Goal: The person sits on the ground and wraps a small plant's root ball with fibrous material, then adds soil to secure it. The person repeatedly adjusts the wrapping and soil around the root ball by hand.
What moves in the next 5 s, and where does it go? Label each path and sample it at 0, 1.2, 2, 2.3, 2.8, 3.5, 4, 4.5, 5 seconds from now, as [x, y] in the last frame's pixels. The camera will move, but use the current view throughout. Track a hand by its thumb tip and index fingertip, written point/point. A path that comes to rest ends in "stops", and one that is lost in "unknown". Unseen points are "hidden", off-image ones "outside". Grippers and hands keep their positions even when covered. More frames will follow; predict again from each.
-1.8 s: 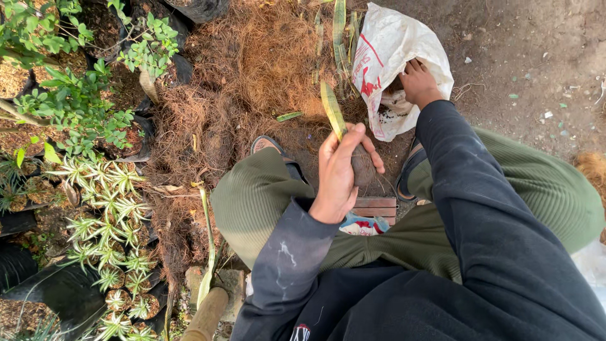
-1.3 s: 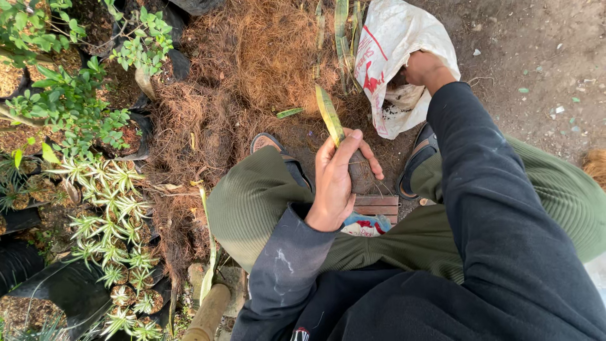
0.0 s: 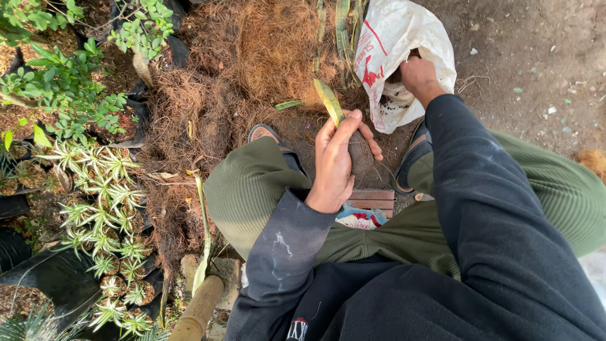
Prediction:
snake plant with soil root ball: [345, 128] [357, 149] [371, 148] [382, 173] [397, 183] [394, 170] [400, 184] [393, 188] [423, 153]
clump of dark soil: [398, 72] [446, 126] [408, 148] hidden hidden hidden hidden hidden hidden
left hand: [354, 114]/[357, 124] [320, 126]/[368, 112] [334, 133]/[365, 101] [332, 131]/[392, 119] [392, 200]/[405, 130] [399, 185]/[383, 124] [409, 207]/[401, 135] [360, 211]/[363, 130] [350, 189]/[329, 144]
right hand: [402, 68]/[403, 67] [451, 135]/[448, 115] [430, 161]/[426, 141] [433, 197]/[409, 200] [437, 196]/[410, 197] [428, 178]/[464, 108] [448, 172]/[420, 101] [435, 157]/[390, 146] [472, 120]/[412, 132]

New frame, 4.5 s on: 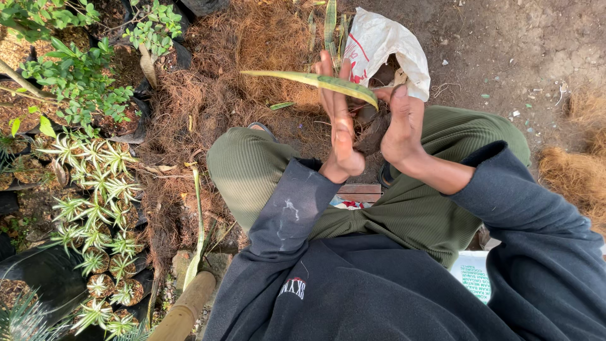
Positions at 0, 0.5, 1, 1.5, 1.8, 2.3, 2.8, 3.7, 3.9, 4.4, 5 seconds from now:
snake plant with soil root ball: [371, 123] [397, 96] [385, 93] [377, 97] [366, 112] [360, 108] [371, 103] [354, 109] [353, 109] [353, 118] [364, 111]
left hand: [341, 131]/[343, 66] [333, 117]/[315, 85] [401, 139]/[355, 86] [349, 95]/[347, 59] [341, 76]/[377, 67] [291, 88]/[326, 48] [297, 87]/[318, 54] [304, 89]/[345, 65] [302, 88]/[341, 67] [301, 85]/[348, 71] [301, 86]/[331, 55]
right hand: [405, 90]/[369, 98] [431, 56]/[387, 82] [436, 60]/[393, 80] [424, 71]/[388, 74] [399, 82]/[369, 88] [336, 116]/[344, 76] [348, 97]/[351, 85] [332, 112]/[334, 98] [345, 106]/[335, 96] [332, 142]/[330, 103] [334, 116]/[342, 110]

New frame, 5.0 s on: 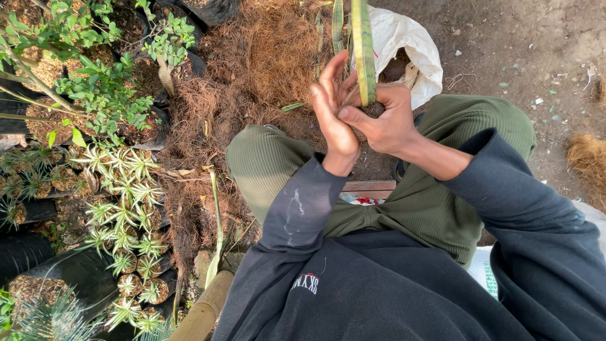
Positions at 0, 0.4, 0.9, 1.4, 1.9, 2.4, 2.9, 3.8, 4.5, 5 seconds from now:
snake plant with soil root ball: [370, 108] [354, 100] [358, 115] [362, 112] [370, 107] [365, 114] [375, 102] [351, 106] [359, 116] [360, 109]
left hand: [308, 87]/[337, 56] [303, 80]/[330, 51] [308, 88]/[357, 64] [310, 89]/[356, 69] [305, 79]/[332, 43] [307, 97]/[327, 60] [355, 105]/[344, 59] [350, 90]/[354, 86] [348, 78]/[349, 101] [348, 77]/[366, 96]
right hand: [341, 115]/[349, 109] [359, 99]/[347, 75] [350, 100]/[337, 93] [351, 100]/[343, 95] [370, 72]/[355, 89] [363, 83]/[350, 99] [385, 74]/[361, 59] [391, 71]/[378, 74] [353, 141]/[367, 102] [365, 127]/[367, 128]

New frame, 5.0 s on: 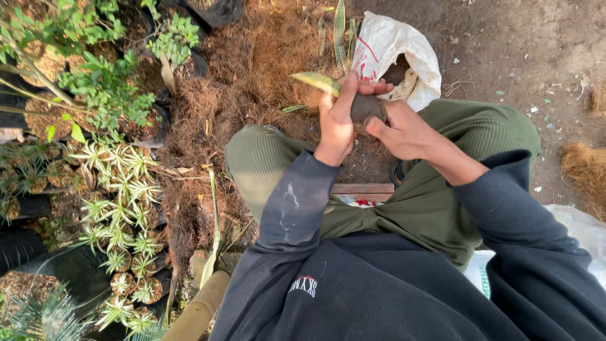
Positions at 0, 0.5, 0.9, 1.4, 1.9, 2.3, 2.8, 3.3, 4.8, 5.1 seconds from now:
snake plant with soil root ball: [363, 108] [374, 109] [367, 113] [362, 108] [363, 116] [364, 107] [361, 109] [360, 109] [383, 121] [374, 118]
left hand: [350, 76]/[368, 95] [366, 86]/[385, 76] [359, 79]/[376, 95] [344, 77]/[366, 95] [355, 78]/[363, 94] [348, 72]/[360, 87] [340, 77]/[355, 89] [333, 80]/[352, 89] [382, 92]/[390, 78] [355, 91]/[339, 73]
right hand: [367, 126]/[369, 127] [368, 112]/[379, 110] [364, 122]/[378, 107] [355, 131]/[375, 114] [350, 141]/[383, 130] [353, 134]/[385, 105] [357, 141]/[386, 111] [364, 142]/[388, 105] [410, 80]/[409, 41] [386, 85]/[360, 97]

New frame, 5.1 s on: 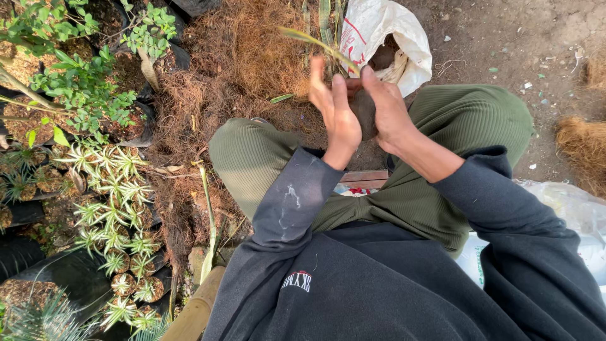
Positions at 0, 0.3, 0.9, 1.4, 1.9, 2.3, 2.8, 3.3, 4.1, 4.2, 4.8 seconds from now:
snake plant with soil root ball: [363, 106] [369, 101] [372, 108] [368, 116] [382, 108] [392, 100] [381, 97] [347, 95] [354, 103] [350, 102] [348, 102]
left hand: [341, 79]/[324, 59] [346, 94]/[334, 62] [315, 89]/[328, 58] [314, 90]/[332, 63] [396, 145]/[385, 76] [398, 148]/[380, 66] [380, 84]/[348, 38] [350, 73]/[349, 71] [335, 68]/[349, 86] [326, 60]/[340, 80] [332, 62]/[339, 83]
right hand: [373, 71]/[347, 84] [377, 65]/[358, 84] [363, 94]/[358, 78] [366, 98]/[358, 102] [385, 67]/[362, 66] [413, 55]/[367, 54] [405, 69]/[375, 43] [387, 80]/[390, 47] [351, 132]/[374, 101] [347, 139]/[375, 99] [366, 118]/[378, 105]

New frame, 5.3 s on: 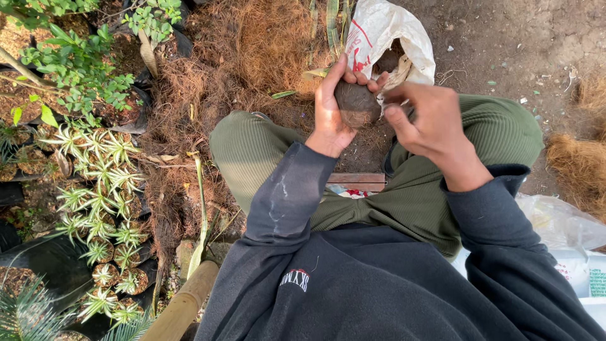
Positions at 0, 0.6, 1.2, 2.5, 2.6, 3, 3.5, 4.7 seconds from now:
snake plant with soil root ball: [356, 102] [363, 106] [375, 110] [375, 114] [379, 116] [383, 122] [384, 112] [387, 111]
left hand: [338, 59]/[346, 82] [362, 77]/[399, 62] [359, 71]/[383, 64] [373, 85]/[379, 87] [383, 91]/[385, 91] [379, 102]/[384, 97] [374, 86]/[390, 85] [385, 91]/[396, 68]
right hand: [385, 106]/[395, 93] [360, 117]/[356, 84] [369, 118]/[372, 74] [419, 89]/[423, 46] [418, 90]/[418, 48] [463, 88]/[424, 49] [419, 106]/[420, 44] [417, 75]/[395, 41]

